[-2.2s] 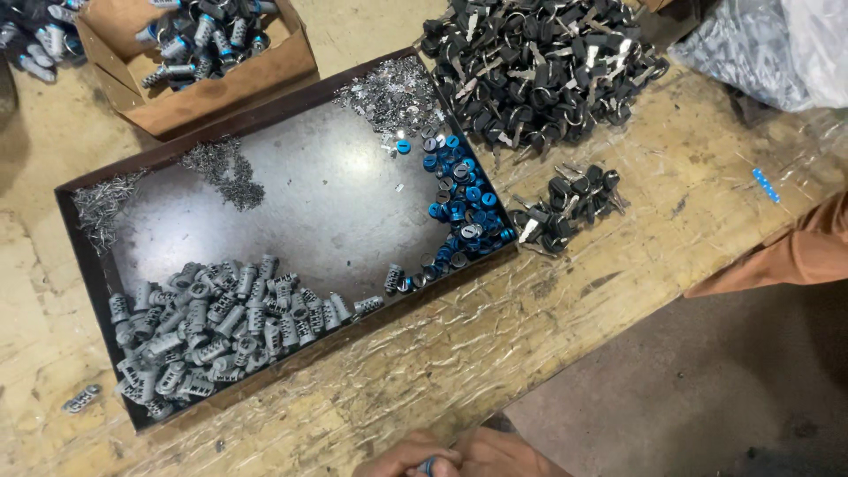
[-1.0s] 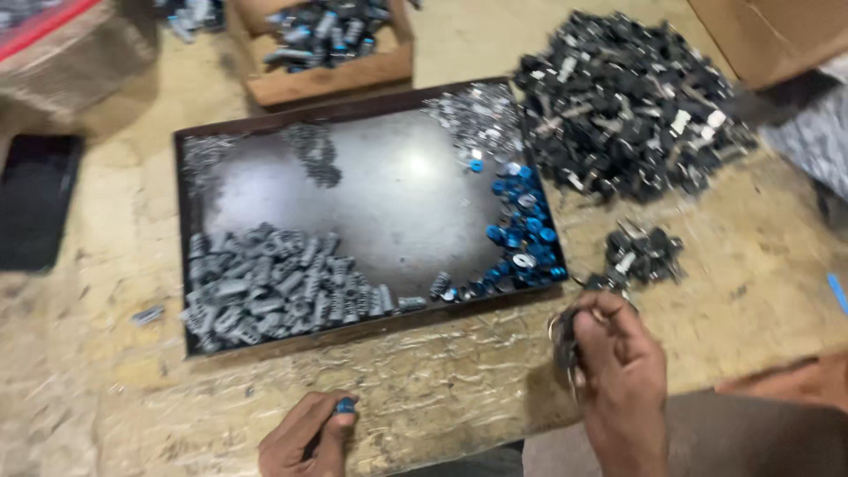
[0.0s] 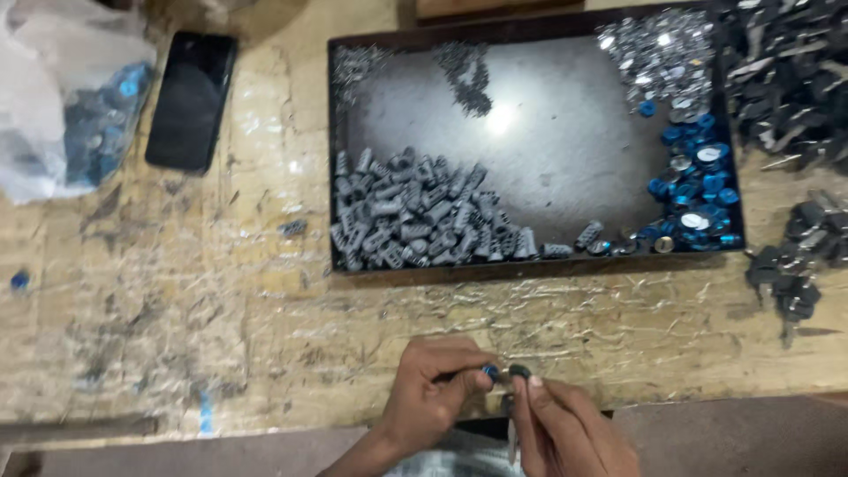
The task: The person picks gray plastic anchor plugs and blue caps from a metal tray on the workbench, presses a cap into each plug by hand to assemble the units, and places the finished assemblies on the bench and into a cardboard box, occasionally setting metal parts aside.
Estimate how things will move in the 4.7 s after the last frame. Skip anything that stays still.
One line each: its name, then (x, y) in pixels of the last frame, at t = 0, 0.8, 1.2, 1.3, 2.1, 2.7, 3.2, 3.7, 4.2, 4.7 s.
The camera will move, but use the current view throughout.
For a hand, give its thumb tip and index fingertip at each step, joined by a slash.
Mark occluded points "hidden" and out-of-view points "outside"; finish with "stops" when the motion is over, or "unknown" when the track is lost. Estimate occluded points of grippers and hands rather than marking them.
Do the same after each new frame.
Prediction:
gray lock cylinder with blue cap: (486, 374) (570, 353) (576, 345) (585, 341) (550, 330) (525, 322) stops
pair of black-headed keys on a ring: (514, 388) (594, 366) (602, 356) (625, 346) (569, 318) stops
left hand: (490, 375)/(494, 367) (558, 366)/(571, 348) (577, 354)/(584, 333) (578, 354)/(592, 330) (545, 357)/(546, 342) (525, 338)/(524, 333) (529, 343)/(524, 351) (516, 329)/(515, 339) (506, 321)/(506, 331) (501, 313)/(499, 323)
right hand: (523, 384)/(535, 389) (603, 365)/(611, 332) (605, 375)/(611, 340) (643, 366)/(641, 329) (603, 261)/(608, 255) (555, 116)/(552, 96) (565, 110)/(566, 100) (560, 98)/(562, 90) (564, 85)/(565, 89) (552, 74)/(551, 86)

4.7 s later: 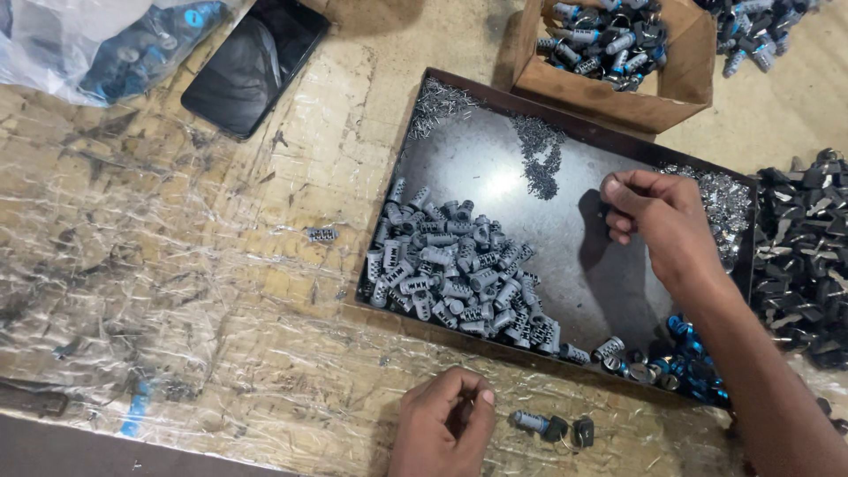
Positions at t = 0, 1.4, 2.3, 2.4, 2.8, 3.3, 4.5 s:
left hand: (488, 394)/(483, 403) outside (489, 408)/(483, 418) (472, 390)/(468, 396) (500, 409)/(488, 409) (503, 408)/(491, 409) outside
right hand: (606, 187)/(600, 196) outside (576, 276)/(575, 262) (523, 209)/(520, 197) (467, 160)/(448, 143) (485, 165)/(474, 154) outside

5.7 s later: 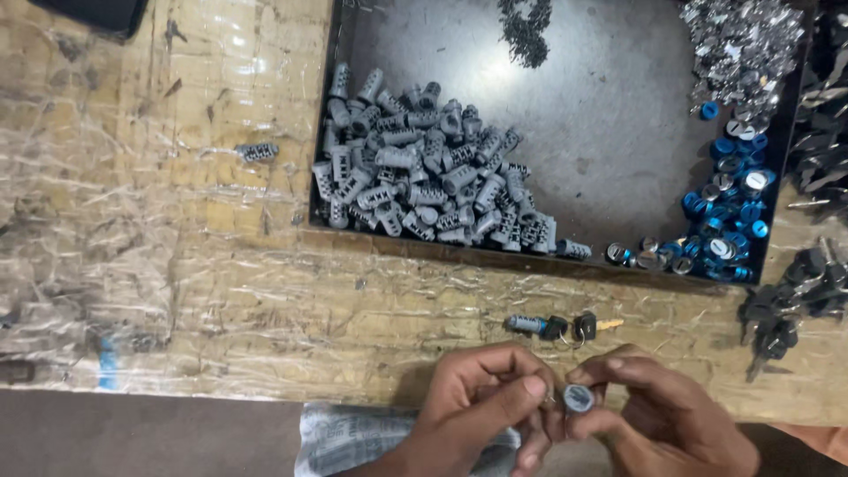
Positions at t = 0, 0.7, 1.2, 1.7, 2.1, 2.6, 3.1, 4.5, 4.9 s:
gray lock cylinder with blue cap: (526, 323) (526, 323) (526, 323) (526, 323) (526, 323) (526, 323) (526, 323) (526, 323) (633, 287)
pair of black-headed keys on a ring: (572, 327) (572, 327) (572, 327) (572, 327) (572, 327) (572, 327) (572, 327) (553, 329) (630, 331)
gray slotted lock cylinder: (578, 396) (546, 393) (533, 410) (529, 400) (483, 359) (474, 345) (477, 336) (438, 339) (471, 349)
blue lock cap: hidden hidden hidden hidden hidden hidden (623, 213) (451, 340) (483, 350)
left hand: (522, 378)/(534, 398) (524, 402)/(523, 414) (519, 407)/(517, 420) (531, 419)/(523, 404) (484, 353)/(483, 348) (478, 344)/(467, 332) (486, 340)/(481, 331) (458, 348)/(449, 331) (485, 359)/(481, 343)
right hand: (592, 396)/(612, 360) (541, 414)/(553, 384) (522, 440)/(538, 425) (518, 422)/(540, 396) (576, 345)/(584, 335) (638, 206)/(644, 192) (632, 246)/(628, 223) (562, 350)/(582, 313) (634, 348)/(638, 324)

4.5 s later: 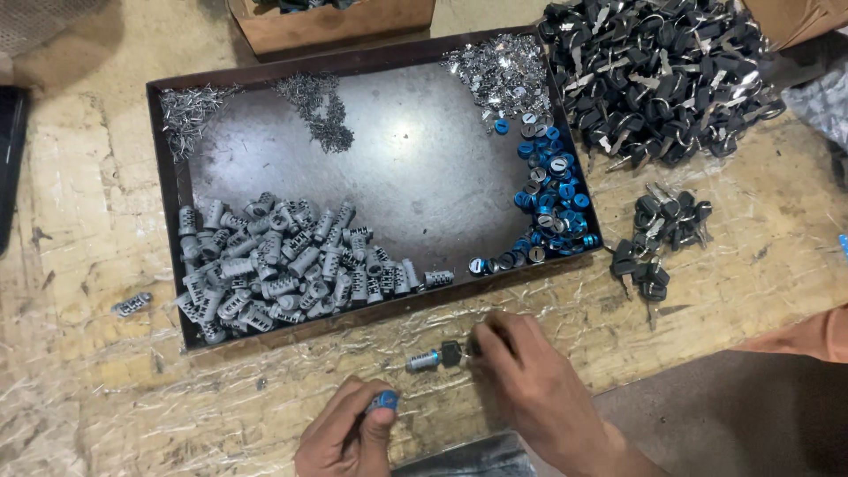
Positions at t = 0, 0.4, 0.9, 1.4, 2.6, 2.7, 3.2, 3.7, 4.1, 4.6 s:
gray lock cylinder with blue cap: (423, 360) (484, 291) (412, 376) hidden hidden hidden hidden hidden hidden hidden
pair of black-headed keys on a ring: (462, 351) (523, 326) (446, 388) (431, 369) hidden hidden hidden hidden hidden hidden
gray slotted lock cylinder: (379, 403) (401, 400) (417, 403) (407, 382) hidden hidden hidden hidden hidden hidden
blue lock cap: (388, 399) (410, 397) (422, 400) (410, 377) hidden hidden hidden hidden hidden hidden
left hand: (394, 404)/(387, 390) (410, 405)/(412, 391) (418, 406)/(429, 393) (413, 399)/(418, 389) (422, 388)/(439, 405) (413, 384)/(433, 401) (452, 375)/(457, 365) (421, 362)/(421, 361) (412, 362)/(415, 372) (444, 377)/(440, 378)
right hand: (488, 366)/(481, 326) (534, 340)/(534, 316) (453, 399)/(467, 400) (436, 377)/(454, 387) (513, 157)/(512, 140) (490, 167)/(489, 152) (470, 357)/(472, 344) (425, 148)/(429, 136) (437, 177)/(436, 172) (485, 357)/(491, 351)

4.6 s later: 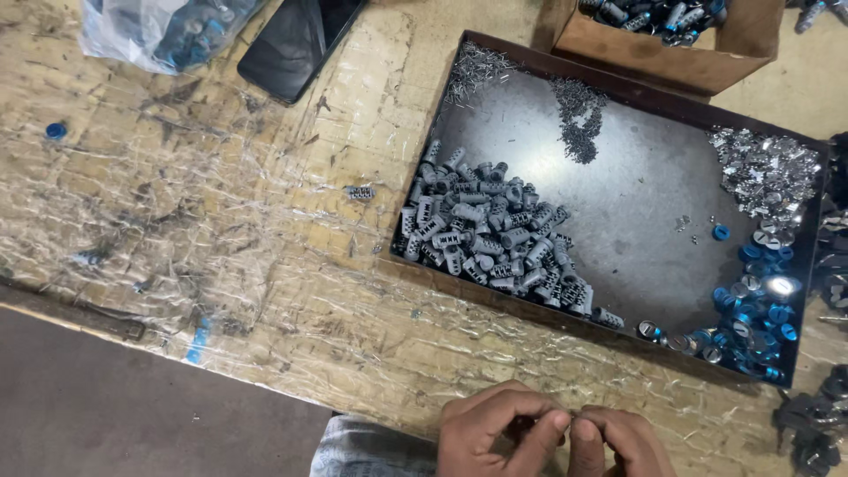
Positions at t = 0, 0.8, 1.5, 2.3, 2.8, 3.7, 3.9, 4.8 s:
gray slotted lock cylinder: hidden hidden hidden hidden hidden (591, 441) (583, 469) (563, 461)
left hand: (561, 416)/(555, 414) (530, 393)/(528, 403) (499, 364)/(503, 371) (551, 451)/(562, 453) (538, 451)/(545, 455) (554, 417)/(562, 436) (563, 437)/(564, 458) outside/(559, 453)
right hand: (580, 419)/(584, 416) (579, 395)/(589, 381) (539, 186)/(544, 179) (558, 467)/(582, 448) (552, 462)/(571, 434) (597, 439)/(604, 403) outside/(602, 448) outside/(569, 465)

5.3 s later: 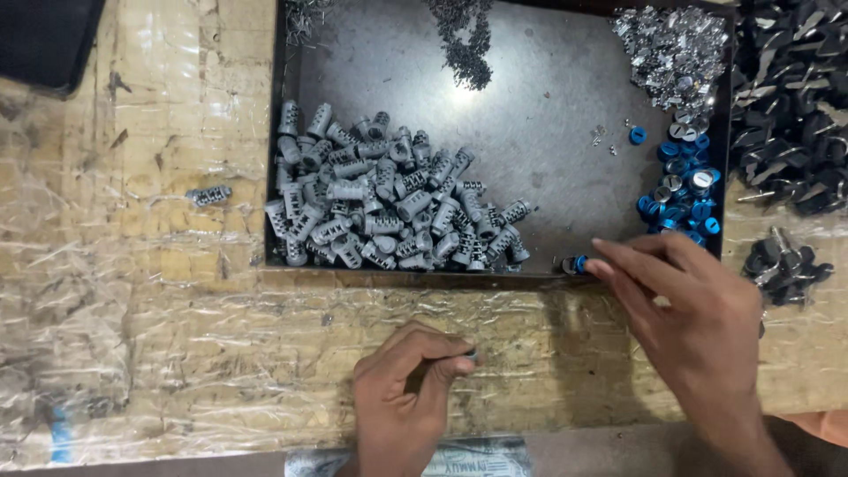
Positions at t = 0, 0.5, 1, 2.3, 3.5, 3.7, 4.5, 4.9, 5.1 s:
gray slotted lock cylinder: (470, 355) (471, 355) (462, 345) (437, 369) (479, 415) (478, 408) (477, 332) (487, 328) (487, 328)
pair of black-headed keys on a ring: hidden hidden hidden (722, 310) (510, 384) (500, 382) (525, 326) stops
blue lock cap: (582, 264) (590, 186) (595, 202) (444, 368) (485, 414) (484, 407) (497, 354) (503, 329) (503, 329)
left hand: (465, 358)/(465, 356) (469, 354)/(462, 351) (459, 350)/(459, 345) (445, 369)/(437, 355) (491, 418)/(488, 408) (484, 394)/(484, 384) (499, 359)/(499, 328) (484, 346)/(489, 353) (455, 328)/(461, 334)
right hand: (590, 294)/(593, 266) (614, 183)/(614, 168) (600, 219)/(600, 209) (740, 352)/(790, 314) (508, 397)/(508, 397) (502, 393)/(511, 396) (612, 161)/(621, 156) (509, 348)/(510, 329) (519, 219)/(515, 201)

